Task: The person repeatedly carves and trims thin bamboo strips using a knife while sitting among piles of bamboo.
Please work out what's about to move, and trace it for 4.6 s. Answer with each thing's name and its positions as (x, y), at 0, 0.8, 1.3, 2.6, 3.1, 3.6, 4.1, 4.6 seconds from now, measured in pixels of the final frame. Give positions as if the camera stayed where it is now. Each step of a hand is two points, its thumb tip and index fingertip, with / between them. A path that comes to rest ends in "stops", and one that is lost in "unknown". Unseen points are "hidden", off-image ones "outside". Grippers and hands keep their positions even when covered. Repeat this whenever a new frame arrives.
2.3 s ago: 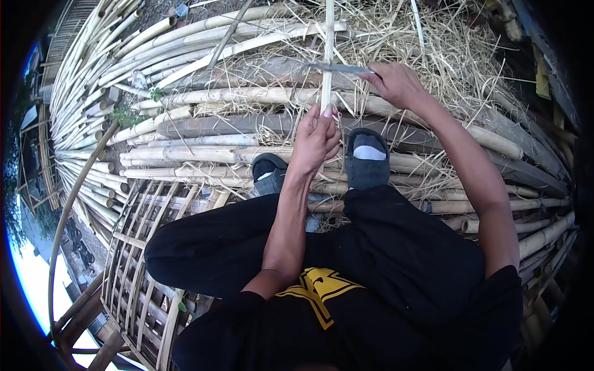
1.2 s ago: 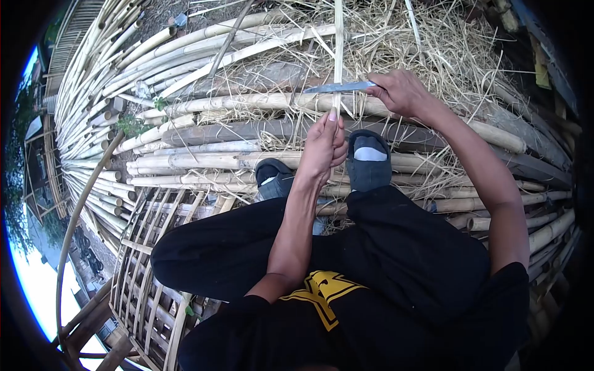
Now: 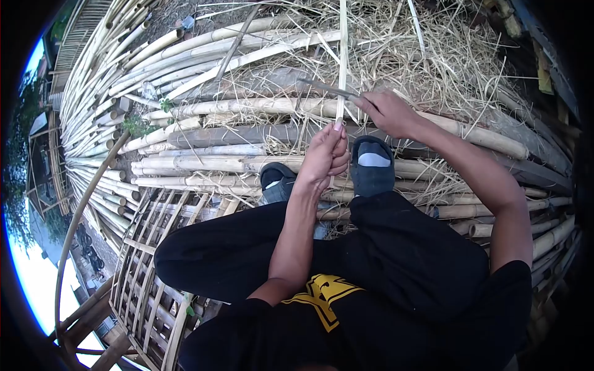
thin bamboo strip: (343, 74) (367, 79) (333, 67) (346, 68) (342, 74) (342, 73) (374, 79) (355, 76)
knife with black handle: (345, 94) (412, 26) (387, 57) (359, 104) (349, 108) (353, 112) (418, 33) (397, 59)
left hand: (339, 125)/(345, 136) (350, 135)/(352, 147) (338, 123)/(343, 127) (340, 129)/(339, 133) (339, 131)/(340, 137) (339, 130)/(337, 136) (356, 144)/(353, 153) (351, 129)/(355, 138)
right hand: (359, 95)/(371, 108) (414, 28)/(423, 46) (392, 70)/(400, 76) (368, 111)/(379, 108) (358, 114)/(369, 114) (363, 115)/(371, 112) (421, 35)/(431, 53) (381, 59)/(386, 77)

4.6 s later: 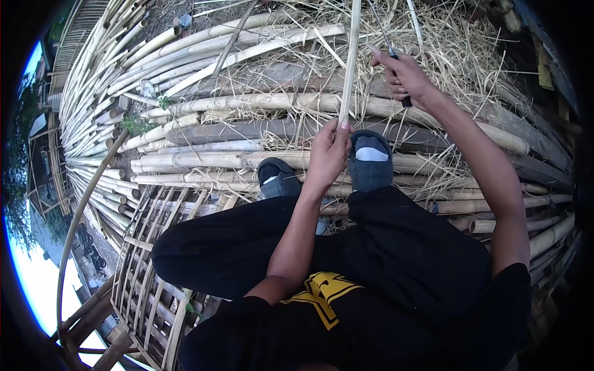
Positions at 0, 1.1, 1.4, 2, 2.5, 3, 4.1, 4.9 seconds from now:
thin bamboo strip: (351, 70) (341, 86) (343, 91) (342, 96) (350, 100) (355, 103) (347, 92) (340, 97)
knife with black handle: (393, 52) (357, 102) (356, 110) (355, 108) (369, 85) (373, 79) (364, 77) (343, 105)
left hand: (347, 123)/(351, 132) (344, 119)/(352, 121) (346, 121)/(351, 128) (347, 122)/(351, 127) (353, 126)/(354, 131) (357, 129)/(358, 136) (344, 124)/(348, 132) (339, 112)/(345, 121)
right hand: (376, 52)/(383, 70) (367, 110)/(378, 112) (371, 114)/(378, 111) (370, 115)/(378, 113) (385, 91)/(392, 88) (389, 83)/(394, 80) (362, 69)/(366, 87) (347, 107)/(353, 118)

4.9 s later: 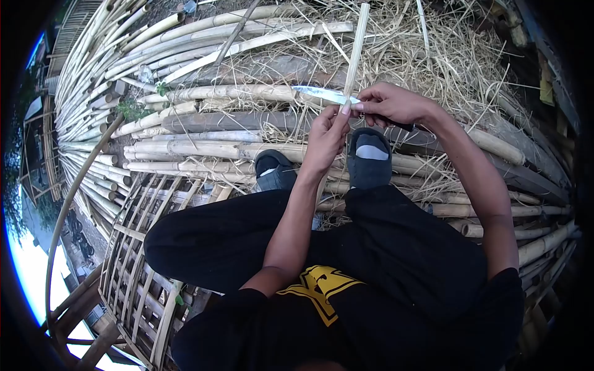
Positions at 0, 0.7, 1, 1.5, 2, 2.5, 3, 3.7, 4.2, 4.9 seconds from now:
thin bamboo strip: (348, 93) (349, 95) (342, 97) (340, 96) (339, 98) (340, 97) (351, 98) (349, 99) (350, 100) (334, 100)
knife with black handle: (350, 101) (353, 102) (352, 112) (354, 105) (352, 100) (352, 98) (360, 113) (364, 110) (363, 105) (373, 79)
left hand: (347, 108)/(351, 117) (349, 108)/(358, 120) (347, 108)/(354, 118) (343, 107)/(352, 119) (340, 108)/(346, 117) (343, 106)/(351, 116) (352, 114)/(353, 125) (349, 113)/(353, 122) (353, 113)/(356, 122) (350, 116)/(338, 112)
right hand: (355, 103)/(359, 115) (358, 107)/(366, 124) (358, 115)/(366, 130) (364, 110)/(372, 124) (358, 110)/(370, 110) (362, 107)/(372, 104) (356, 127)/(374, 131) (368, 129)/(380, 133) (378, 110)/(385, 110) (365, 96)/(381, 108)

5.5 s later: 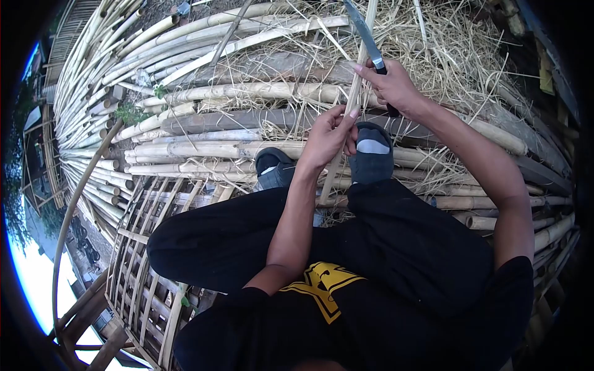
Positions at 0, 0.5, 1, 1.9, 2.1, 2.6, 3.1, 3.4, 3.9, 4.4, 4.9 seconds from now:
thin bamboo strip: (354, 96) (340, 93) (341, 93) (336, 128) (306, 149) (285, 144) (287, 144) (275, 145) (258, 120) (250, 117) (254, 119)
knife with black handle: (374, 53) (357, 91) (355, 84) (338, 90) (326, 96) (312, 99) (311, 102) (339, 93) (338, 105) (323, 101) (327, 110)
left hand: (356, 111)/(361, 116) (342, 107)/(349, 112) (339, 104)/(345, 123) (346, 136)/(351, 132) (318, 112)/(329, 130) (173, 263)/(235, 191) (201, 202)/(255, 210) (169, 187)/(231, 198) (153, 132)/(203, 150) (148, 124)/(187, 142) unknown
right hand: (354, 69)/(363, 83) (358, 101)/(373, 98) (361, 90)/(371, 86) (350, 102)/(335, 83) (339, 108)/(335, 95) (319, 113)/(323, 105) (317, 116)/(322, 107) (344, 113)/(347, 105) (347, 122)/(350, 117) (335, 121)/(341, 122) (330, 118)/(337, 119)

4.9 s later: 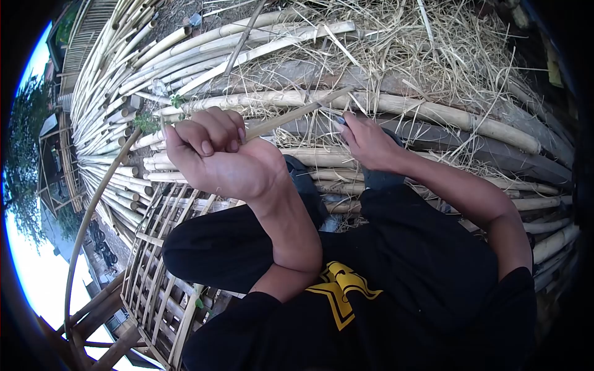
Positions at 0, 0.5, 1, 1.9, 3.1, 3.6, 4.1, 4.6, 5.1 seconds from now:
thin bamboo strip: (257, 129) (260, 130) (255, 130) (248, 126) (249, 125) (261, 120) (262, 125) (264, 123) (269, 121)
knife with black handle: (335, 117) (338, 108) (336, 100) (326, 105) (336, 95) (327, 85) (338, 108) (352, 96) (348, 86)
right hand: (337, 124)/(346, 125) (344, 120)/(353, 121) (340, 113)/(349, 114) (332, 119)/(340, 118) (337, 107)/(345, 110) (335, 105)/(342, 110) (340, 113)/(351, 116) (359, 103)/(369, 107) (349, 99)/(365, 112)

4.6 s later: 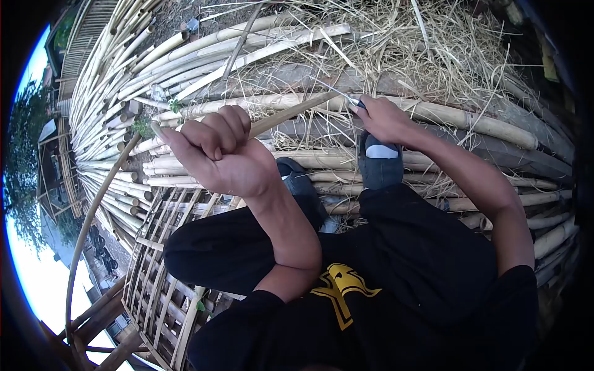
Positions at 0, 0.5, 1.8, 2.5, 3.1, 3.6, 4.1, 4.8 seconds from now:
thin bamboo strip: (263, 124) (267, 122) (272, 122) (259, 130) (261, 131) (259, 135) (250, 132) (248, 131)
knife with black handle: (348, 97) (344, 87) (358, 79) (334, 116) (322, 106) (333, 115) (335, 108) (318, 107)
left hand: (158, 141)/(212, 157) (160, 143)/(214, 163) (165, 142)/(220, 164) (157, 146)/(203, 161) (161, 147)/(209, 159) (158, 156)/(209, 165) (158, 151)/(199, 157) (159, 148)/(199, 154)
right hand: (356, 104)/(366, 108) (346, 101)/(361, 113) (359, 93)/(369, 103) (336, 123)/(349, 126) (325, 117)/(336, 119) (337, 125)/(342, 119) (340, 112)/(353, 110) (320, 116)/(330, 111)

